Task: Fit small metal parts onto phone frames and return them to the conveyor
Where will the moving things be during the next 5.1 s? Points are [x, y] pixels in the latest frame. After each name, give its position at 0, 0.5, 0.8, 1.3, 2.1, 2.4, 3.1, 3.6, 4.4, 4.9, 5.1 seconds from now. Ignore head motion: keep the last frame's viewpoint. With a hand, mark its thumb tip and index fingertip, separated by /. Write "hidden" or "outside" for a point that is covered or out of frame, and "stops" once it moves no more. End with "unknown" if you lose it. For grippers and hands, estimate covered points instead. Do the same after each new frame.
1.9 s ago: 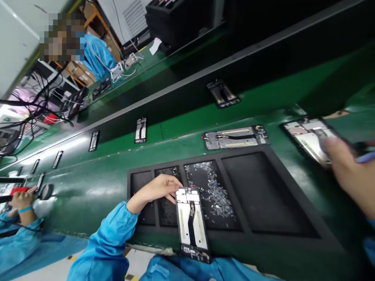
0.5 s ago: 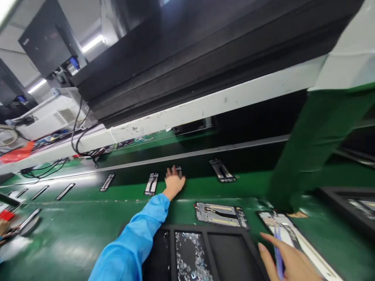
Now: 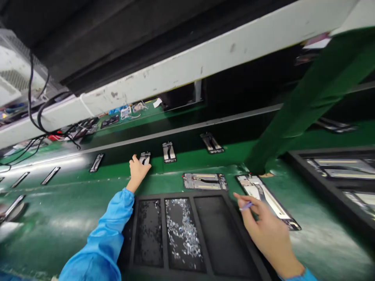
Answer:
purple tweezers: [247, 206] [225, 218] [191, 207] [183, 212] [189, 213] [180, 221] [184, 224] [181, 231] [165, 212] [163, 211] [167, 214]
phone frame with black ribbon cable: [144, 160] [156, 247] [158, 246] [159, 244] [159, 242] [158, 242] [157, 241] [158, 241] [172, 257] stops
left hand: [148, 165]/[138, 157] [167, 274]/[139, 246] [159, 241]/[156, 222] [166, 224]/[166, 220] [168, 218]/[164, 220] [167, 216]/[164, 219] [164, 214]/[162, 217] [158, 218]/[155, 219] [180, 280]/[181, 258] outside/[181, 258] outside/[181, 259]
right hand: [241, 206]/[240, 200] [210, 209]/[208, 209] [179, 208]/[181, 211] [172, 212]/[177, 216] [180, 211]/[179, 209] [174, 219]/[169, 215] [179, 222]/[172, 217] [178, 230]/[170, 222] [158, 215]/[155, 216] [157, 215]/[154, 216] [160, 218]/[154, 219]

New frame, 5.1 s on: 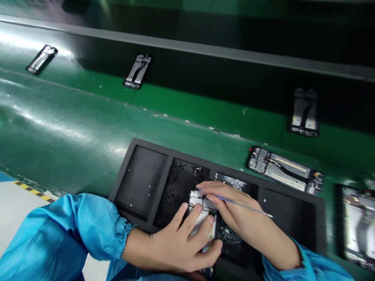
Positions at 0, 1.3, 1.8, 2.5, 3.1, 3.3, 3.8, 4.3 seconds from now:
purple tweezers: [237, 204] [199, 208] [271, 193] [240, 185] [244, 187] [240, 185] [251, 176] [259, 176]
phone frame with black ribbon cable: [201, 230] [205, 241] [216, 245] [209, 237] stops
left hand: [209, 264]/[219, 242] [214, 276]/[222, 249] [207, 189]/[201, 185] [200, 190]/[201, 187] [203, 194]/[201, 189] [204, 198]/[200, 188] stops
right hand: [213, 197]/[201, 194] [189, 206]/[179, 204] [251, 186]/[235, 193] [230, 185]/[220, 188] [233, 187]/[223, 190] [230, 184]/[221, 183] [248, 168]/[237, 175] [257, 165]/[246, 173]

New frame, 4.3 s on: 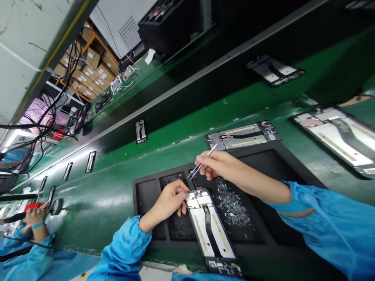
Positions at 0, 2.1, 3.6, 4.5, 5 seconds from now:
purple tweezers: [202, 162] [209, 160] [216, 185] [220, 182] [219, 181]
phone frame with black ribbon cable: [212, 231] [132, 141] stops
phone frame with black ribbon cable: [141, 130] [134, 141] [214, 225] [218, 232] [221, 235]
left hand: [191, 195]/[187, 192] [142, 134]/[136, 133] [201, 204]/[198, 195] [200, 191]/[198, 192] [190, 184]/[189, 186]
right hand: [193, 157]/[196, 165] [199, 157]/[204, 158] [203, 182]/[216, 184] [210, 181]/[206, 179] [215, 182]/[207, 180]

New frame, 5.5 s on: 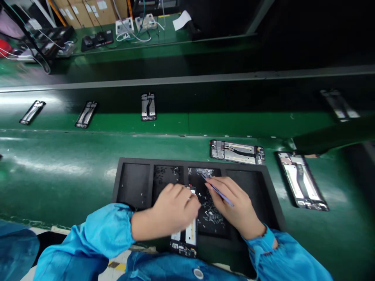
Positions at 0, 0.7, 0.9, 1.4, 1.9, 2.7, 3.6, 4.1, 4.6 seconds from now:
purple tweezers: [218, 191] [217, 186] [200, 181] [190, 183] [188, 173] [176, 180] [173, 186] [170, 186] [193, 178]
left hand: [197, 204]/[191, 199] [206, 240]/[198, 206] [205, 240]/[198, 207] [204, 239]/[197, 207] [204, 238]/[197, 207] [203, 238]/[198, 208] [205, 239]/[197, 210] [206, 238]/[199, 209] [167, 179]/[168, 185]
right hand: [209, 187]/[204, 182] [202, 183]/[196, 182] [188, 182]/[181, 184] [181, 186]/[179, 186] [178, 176]/[173, 173] [169, 183]/[165, 183] [168, 186]/[162, 187] [167, 184]/[162, 187] [185, 178]/[192, 189]

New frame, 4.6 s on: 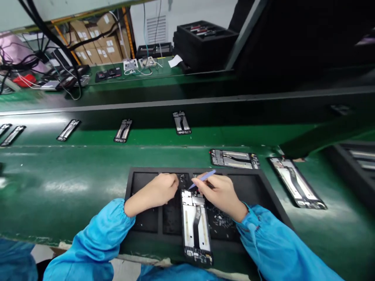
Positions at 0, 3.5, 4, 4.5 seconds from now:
phone frame with black ribbon cable: [196, 226] [193, 130] [198, 127] [198, 127]
phone frame with black ribbon cable: [123, 130] [123, 130] [152, 129] [206, 224]
left hand: [177, 184]/[179, 191] [186, 130]/[178, 124] [152, 130]/[145, 126] [201, 227]/[177, 199]

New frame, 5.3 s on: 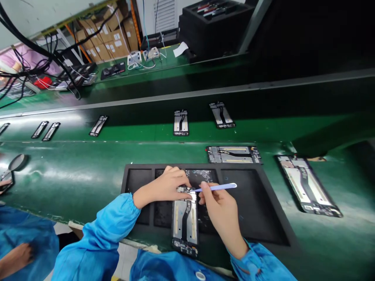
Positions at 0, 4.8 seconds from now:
purple tweezers: [215, 187] [194, 180]
phone frame with black ribbon cable: [185, 221] [178, 213]
right hand: [201, 183]/[200, 190] [183, 181]/[181, 186]

